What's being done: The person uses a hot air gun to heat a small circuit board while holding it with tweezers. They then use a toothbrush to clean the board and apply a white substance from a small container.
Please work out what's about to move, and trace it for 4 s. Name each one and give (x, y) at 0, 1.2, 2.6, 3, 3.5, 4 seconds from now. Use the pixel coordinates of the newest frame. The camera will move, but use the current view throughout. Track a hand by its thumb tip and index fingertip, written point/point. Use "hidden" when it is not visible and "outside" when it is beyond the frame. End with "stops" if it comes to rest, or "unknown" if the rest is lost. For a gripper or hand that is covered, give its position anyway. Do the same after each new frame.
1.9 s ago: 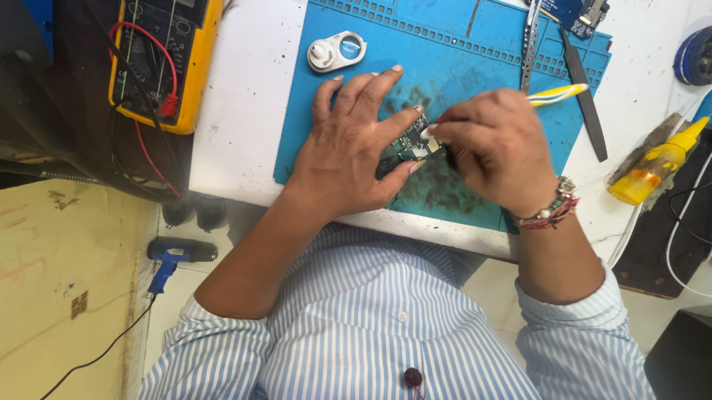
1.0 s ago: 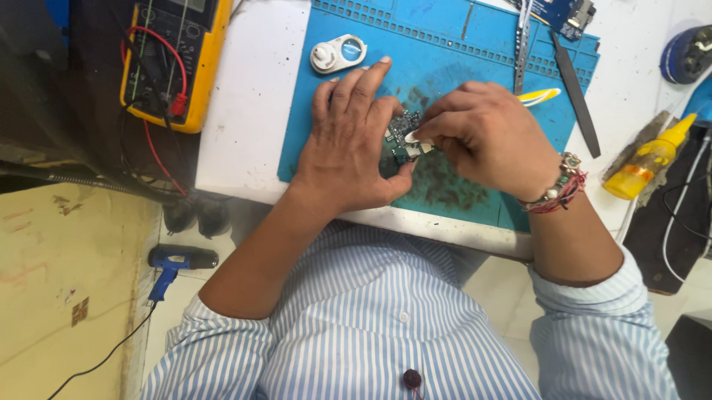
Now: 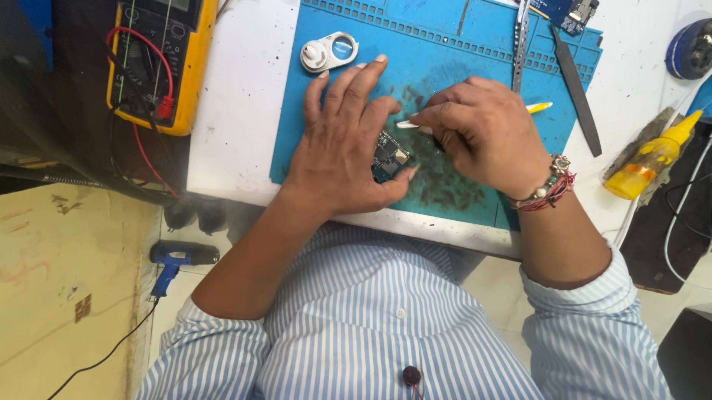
small green circuit board: (389, 154) (398, 141) stops
yellow and white toothbrush: (411, 124) (410, 132) (409, 130) (409, 130) (411, 129) (403, 139)
left hand: (403, 170)/(387, 109) (392, 170)/(380, 115) (392, 173)/(379, 117) (391, 172)/(379, 119) (391, 173)/(381, 122) (389, 169)/(380, 125)
right hand: (439, 134)/(418, 123) (436, 143)/(417, 134) (431, 141)/(420, 133) (432, 141)/(420, 134) (436, 141)/(422, 133) (430, 148)/(417, 142)

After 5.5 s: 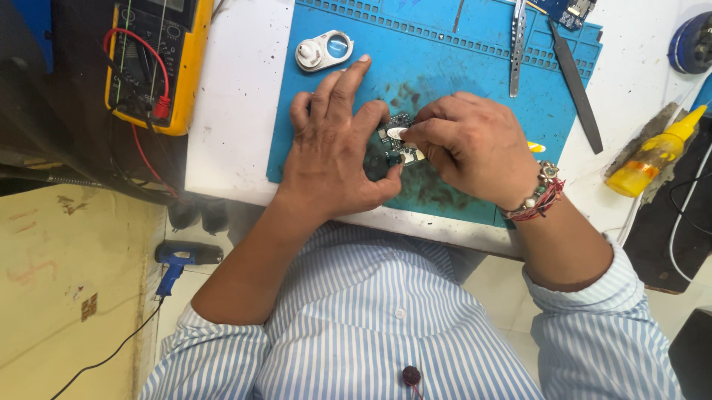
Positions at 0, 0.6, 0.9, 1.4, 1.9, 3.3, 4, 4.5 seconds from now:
yellow and white toothbrush: (397, 133) (406, 135) (405, 141) (404, 138) (409, 146) (401, 140) (406, 144) (403, 139)
right hand: (423, 145)/(411, 136) (437, 145)/(425, 138) (433, 147)/(422, 137) (427, 150)/(419, 142) (431, 154)/(423, 146) stops

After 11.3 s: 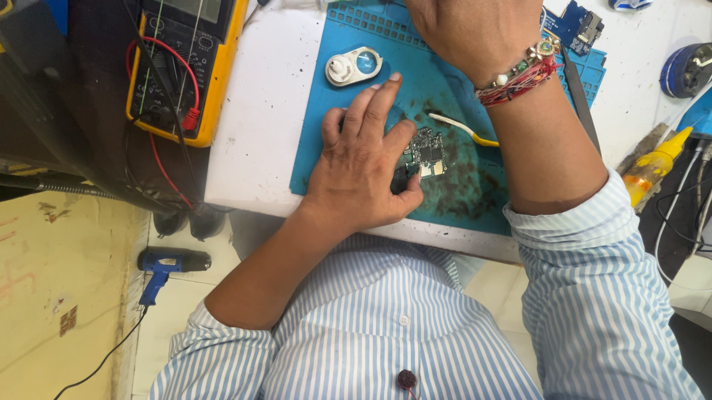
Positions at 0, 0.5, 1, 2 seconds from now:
yellow and white toothbrush: (464, 128) (464, 128) (464, 128) (421, 157)

